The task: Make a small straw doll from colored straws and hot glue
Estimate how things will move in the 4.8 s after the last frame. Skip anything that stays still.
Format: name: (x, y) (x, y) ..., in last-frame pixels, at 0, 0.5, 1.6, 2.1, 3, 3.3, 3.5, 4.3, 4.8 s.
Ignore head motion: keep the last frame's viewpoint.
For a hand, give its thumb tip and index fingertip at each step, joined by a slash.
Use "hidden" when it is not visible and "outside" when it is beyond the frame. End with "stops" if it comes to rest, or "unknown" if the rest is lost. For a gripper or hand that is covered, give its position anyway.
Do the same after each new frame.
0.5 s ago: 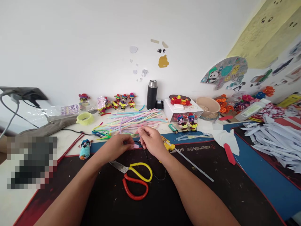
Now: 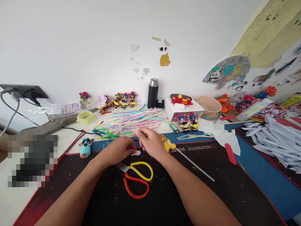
long pink pipe cleaner: hidden hidden hidden hidden (128, 101) (135, 102) (138, 117) (140, 127) (129, 124)
thin black thread: (153, 171) (152, 170) (155, 169) (156, 169) (158, 175) (158, 175) (157, 172) (155, 171) (154, 170)
left hand: (136, 150)/(135, 153) (130, 134)/(130, 138) (119, 116)/(119, 111) (138, 126)/(138, 128) (130, 101)/(130, 102) (132, 105)/(131, 104) (136, 120)/(136, 120) (137, 132)/(134, 129) (106, 120)/(106, 119)
right hand: (135, 131)/(135, 138) (137, 130)/(135, 136) (142, 123)/(139, 130) (142, 124)/(137, 130) (133, 133)/(132, 139) (135, 130)/(134, 136) (137, 126)/(137, 132) (138, 127)/(140, 134) (145, 122)/(148, 130)

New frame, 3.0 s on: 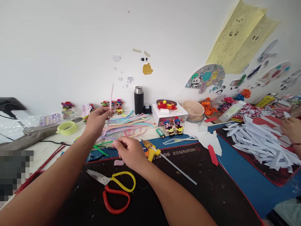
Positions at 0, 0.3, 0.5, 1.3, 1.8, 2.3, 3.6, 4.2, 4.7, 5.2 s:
long pink pipe cleaner: (110, 110) (114, 111) (119, 125) (121, 135) (108, 133) (113, 152) (104, 149) (103, 150) stops
thin black thread: (139, 185) (138, 185) (137, 182) (134, 181) (133, 180) (133, 180) (136, 186) stops
left hand: (112, 109)/(113, 110) (110, 115)/(110, 113) (115, 129)/(116, 128) (117, 141)/(115, 138) (82, 131)/(84, 129) (102, 131)/(104, 136) (103, 133)/(106, 135) (105, 136)/(107, 135) (106, 135)/(106, 137) (105, 135)/(105, 138)
right hand: (113, 142)/(112, 149) (115, 139)/(115, 145) (116, 135)/(118, 140) (118, 135)/(121, 142) (124, 131)/(129, 138) (120, 134)/(121, 139) (105, 155)/(111, 162) (105, 156)/(109, 164) (106, 159)/(108, 165) (107, 160)/(108, 166)

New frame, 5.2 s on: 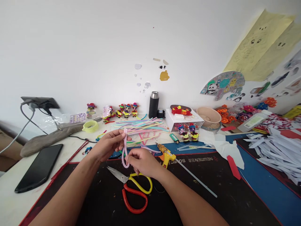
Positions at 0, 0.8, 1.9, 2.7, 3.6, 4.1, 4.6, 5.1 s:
long pink pipe cleaner: (125, 151) (124, 153) (127, 166) (133, 168) (129, 142) (124, 140) (124, 139) (123, 138)
left hand: (129, 134)/(127, 138) (130, 138)/(128, 139) (137, 147)/(134, 152) (138, 149)/(137, 153) (126, 131)/(123, 134) (122, 130)/(119, 131) (119, 128)/(117, 130) (119, 127)/(116, 129)
right hand: (127, 159)/(128, 165) (131, 143)/(133, 148) (134, 142)/(136, 145) (134, 141)/(135, 145) (134, 141)/(132, 147) (132, 142)/(133, 144) (133, 140)/(128, 150) (133, 139)/(124, 155)

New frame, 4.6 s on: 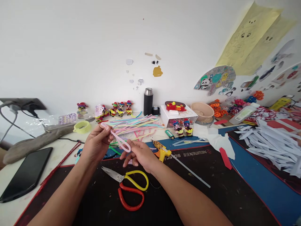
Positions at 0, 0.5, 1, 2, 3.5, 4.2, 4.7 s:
right hand: (127, 138)/(123, 149) (127, 138)/(118, 154) (126, 138)/(120, 153) (122, 147)/(121, 155) (125, 142)/(124, 154) (128, 137)/(125, 150) (125, 141)/(124, 153)

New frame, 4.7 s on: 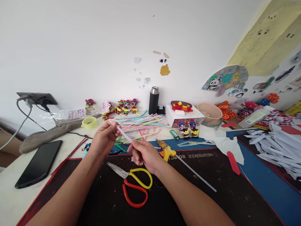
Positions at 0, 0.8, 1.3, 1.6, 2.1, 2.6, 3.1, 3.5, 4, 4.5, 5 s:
long pink pipe cleaner: (123, 133) (122, 132) (120, 127) (126, 127) (139, 130) (139, 131) (133, 138) (131, 145) (129, 150) (129, 150) (129, 153)
left hand: (118, 122)/(116, 125) (114, 122)/(114, 125) (110, 119)/(108, 121) (114, 122)/(112, 122) (126, 130)/(127, 128) (130, 132)/(130, 130) (132, 134)/(128, 138) (137, 142)/(131, 144) (135, 148)/(131, 152) (135, 146)/(131, 148) (136, 148)/(134, 151)
right hand: (132, 139)/(130, 151) (134, 137)/(133, 150) (137, 134)/(134, 145) (136, 135)/(133, 141) (140, 131)/(139, 137) (141, 130)/(141, 143) (131, 143)/(136, 151) (126, 152)/(129, 158) (122, 160)/(125, 162) (121, 158)/(123, 162) (121, 163)/(123, 166)

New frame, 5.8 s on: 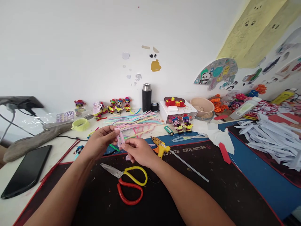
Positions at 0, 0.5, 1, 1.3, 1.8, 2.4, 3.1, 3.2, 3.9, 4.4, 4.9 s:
left hand: (122, 131)/(119, 133) (124, 131)/(120, 132) (126, 133)/(122, 134) (127, 133)/(122, 135) (127, 133)/(122, 134) (124, 133)/(121, 134) (119, 138)/(122, 137) (119, 137)/(122, 136) (122, 135)/(123, 132) (124, 135)/(124, 130) (125, 135)/(124, 131)
right hand: (121, 145)/(120, 150) (121, 145)/(123, 149) (123, 146)/(127, 150) (122, 147)/(127, 151) (122, 146)/(127, 153) (122, 146)/(124, 158) (114, 152)/(122, 165) (114, 151)/(122, 164) (115, 148)/(121, 162) (118, 147)/(121, 156) (118, 147)/(121, 158)

